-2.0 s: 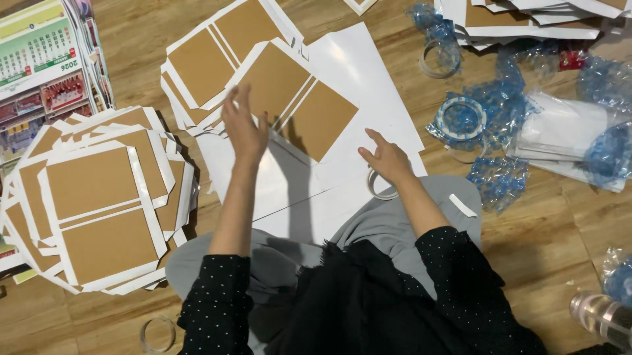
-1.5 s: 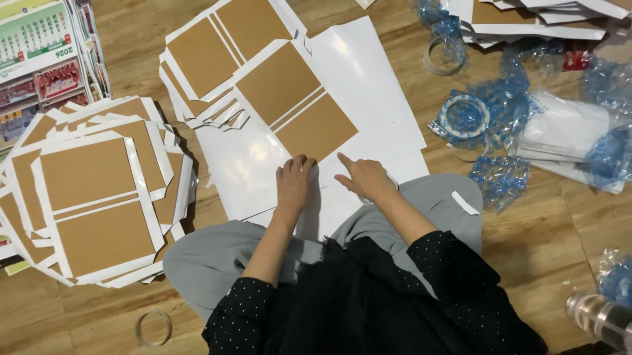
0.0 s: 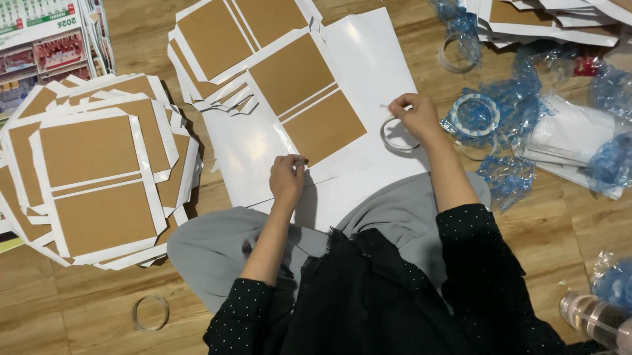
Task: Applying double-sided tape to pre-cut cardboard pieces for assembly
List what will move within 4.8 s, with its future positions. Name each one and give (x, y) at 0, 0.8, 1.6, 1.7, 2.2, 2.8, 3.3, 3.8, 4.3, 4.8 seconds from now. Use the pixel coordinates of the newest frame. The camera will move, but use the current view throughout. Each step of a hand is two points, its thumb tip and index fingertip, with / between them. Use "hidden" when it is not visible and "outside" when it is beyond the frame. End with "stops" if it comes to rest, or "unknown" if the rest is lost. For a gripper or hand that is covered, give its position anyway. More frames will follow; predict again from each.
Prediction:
thin roll of white double-sided tape: (400, 135) (351, 175) (356, 168) (356, 169) (365, 164) (393, 148) (391, 151) (391, 152) (396, 147) (389, 152)
left hand: (301, 169)/(301, 162) (313, 174)/(309, 166) (317, 171)/(308, 166) (317, 170)/(308, 166) (315, 167)/(304, 157) (316, 169)/(304, 158) (317, 170)/(305, 160) (316, 170)/(306, 161) (308, 167)/(306, 154) (348, 158)/(361, 141)
right hand: (393, 108)/(392, 105) (323, 163)/(327, 164) (326, 165)/(326, 163) (325, 166)/(326, 163) (326, 164)/(334, 154) (367, 141)/(371, 137) (371, 141)/(372, 137) (372, 140)/(372, 134) (372, 138)/(372, 131) (368, 135)/(371, 131)

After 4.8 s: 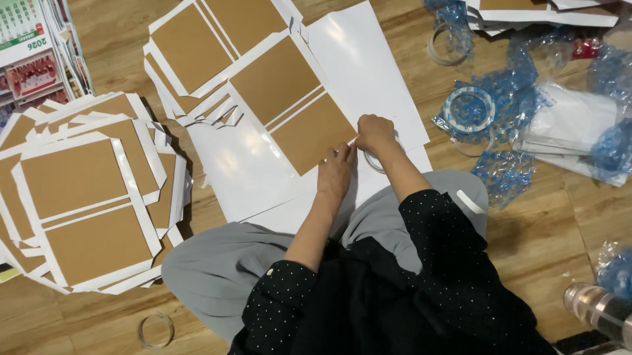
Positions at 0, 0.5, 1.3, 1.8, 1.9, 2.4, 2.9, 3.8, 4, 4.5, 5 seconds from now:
brown cardboard panel with white flaps: (293, 106) (293, 106) (293, 106) (289, 108) (286, 105) (88, 172) (99, 202) stops
thin roll of white double-sided tape: (382, 156) (382, 167) (375, 187) (377, 186) (375, 187) (372, 191) (373, 186) (367, 171) stops
left hand: (341, 165)/(353, 147) (344, 164)/(348, 145) (266, 147)/(250, 139) (283, 132)/(259, 129) (275, 129)/(253, 120) (11, 226)/outside (140, 158)/(116, 143) (220, 89)/(212, 65) (240, 80)/(226, 54) (237, 78)/(233, 60) (232, 67)/(231, 65)
right hand: (360, 140)/(363, 135) (387, 136)/(388, 135) (339, 156)/(357, 134) (338, 158)/(358, 135) (344, 149)/(353, 136) (353, 150)/(352, 147) (352, 151)/(360, 142) (347, 140)/(354, 145) stops

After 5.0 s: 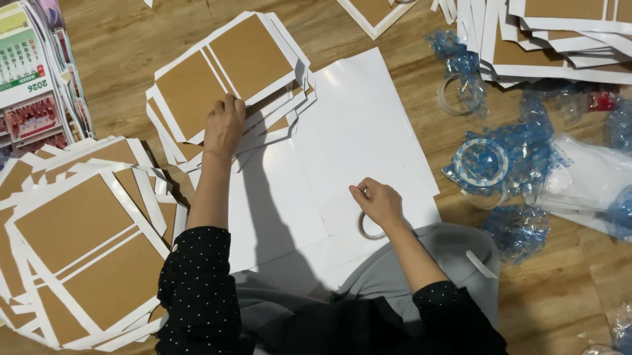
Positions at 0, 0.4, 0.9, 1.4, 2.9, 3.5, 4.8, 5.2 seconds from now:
brown cardboard panel with white flaps: (222, 76) (279, 140) (311, 182) stops
thin roll of white double-sided tape: (374, 223) (377, 213) (384, 220) (360, 241) (321, 253) (324, 246) (411, 210) (411, 209)
left hand: (235, 111)/(234, 109) (297, 171)/(299, 168) (323, 229)/(325, 214) (341, 229)/(338, 229) (282, 235)/(285, 230) (286, 241)/(283, 232) stops
right hand: (354, 190)/(361, 195) (381, 179)/(376, 180) (387, 195)/(384, 192) (350, 230)/(349, 224) (296, 237)/(299, 240) (297, 230)/(298, 232) (384, 199)/(389, 192) (387, 195)/(391, 192)

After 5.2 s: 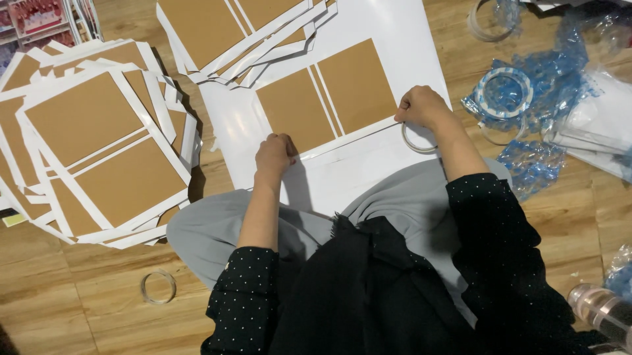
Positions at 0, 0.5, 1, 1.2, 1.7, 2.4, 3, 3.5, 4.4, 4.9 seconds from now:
brown cardboard panel with white flaps: (327, 101) (327, 101) (327, 101) (327, 101) (327, 101) (327, 101) (327, 101) (327, 101) (323, 101) (316, 53)
thin roll of white double-sided tape: (421, 135) (420, 135) (418, 136) (415, 137) (415, 138) (416, 137) (406, 140) (416, 135) (412, 158) (413, 156)
left hand: (291, 161)/(288, 152) (291, 161)/(288, 153) (289, 160)/(286, 152) (299, 131)/(297, 130) (336, 178)/(324, 155) (374, 142)/(383, 124) (368, 142)/(382, 120) (372, 144)/(384, 119) (288, 140)/(281, 141) (246, 39)/(236, 19)
right hand: (398, 119)/(403, 117) (403, 115)/(403, 118) (401, 112)/(402, 118) (394, 105)/(400, 113) (395, 106)/(401, 114) (399, 108)/(400, 113) (394, 113)/(395, 115) (425, 88)/(420, 95) (380, 128)/(394, 107) (395, 128)/(394, 126)

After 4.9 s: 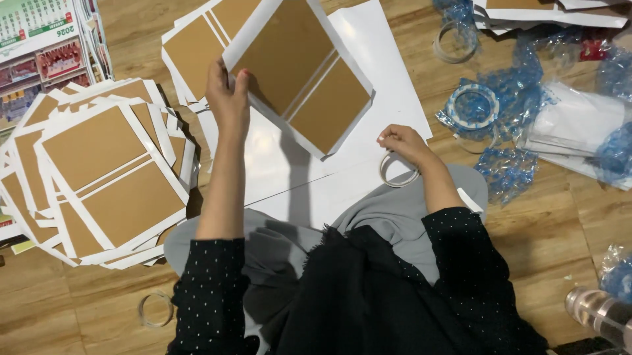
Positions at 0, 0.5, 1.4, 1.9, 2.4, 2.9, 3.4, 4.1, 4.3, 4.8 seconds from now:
brown cardboard panel with white flaps: (304, 81) (310, 91) (305, 101) stops
thin roll of white double-sided tape: (400, 169) (398, 168) (351, 180) (352, 178) (352, 179) (356, 173) (372, 157) (397, 143) (396, 147) (395, 149)
left hand: (242, 72)/(233, 56) (332, 158)/(336, 149) (310, 174)/(309, 170) (310, 174)/(309, 171) (311, 176)/(309, 171) (316, 174)/(310, 167) (316, 173)/(307, 159) stops
right hand: (381, 144)/(380, 142) (386, 138)/(383, 142) (326, 167)/(328, 166) (326, 167)/(328, 169) (326, 168)/(327, 169) (328, 168)/(328, 165) (343, 155)/(349, 145) (369, 141)/(372, 135) (368, 141)/(372, 137) (375, 137)/(374, 136)

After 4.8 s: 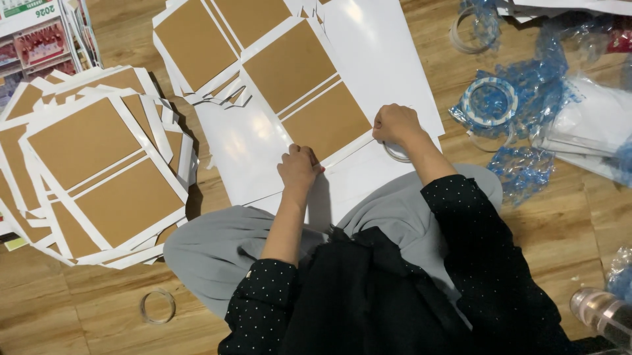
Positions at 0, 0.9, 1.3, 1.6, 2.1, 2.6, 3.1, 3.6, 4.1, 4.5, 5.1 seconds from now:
brown cardboard panel with white flaps: (307, 93) (307, 93) (307, 93) (307, 93) (307, 93) (307, 93) (307, 93) (307, 93) (307, 93) (307, 96) (321, 106)
thin roll of white double-sided tape: (401, 146) (413, 138) (411, 139) (408, 138) (405, 140) (399, 143) (386, 155) (390, 162) (384, 170) (395, 176) (378, 186)
left hand: (319, 171)/(308, 158) (320, 171)/(308, 157) (320, 170)/(307, 156) (312, 170)/(307, 156) (322, 190)/(326, 169) (354, 160)/(365, 139) (351, 161)/(364, 137) (354, 166)/(364, 141) (272, 128)/(255, 116) (286, 115)/(275, 107) (294, 122)/(296, 104)
right hand: (379, 133)/(379, 131) (382, 130)/(383, 127) (379, 129)/(382, 128) (372, 126)/(379, 127) (373, 127)/(378, 126) (370, 124)/(378, 125) (365, 127)/(374, 135) (389, 115)/(390, 120) (356, 129)/(374, 119) (359, 141)/(377, 130) (364, 167)/(357, 162)

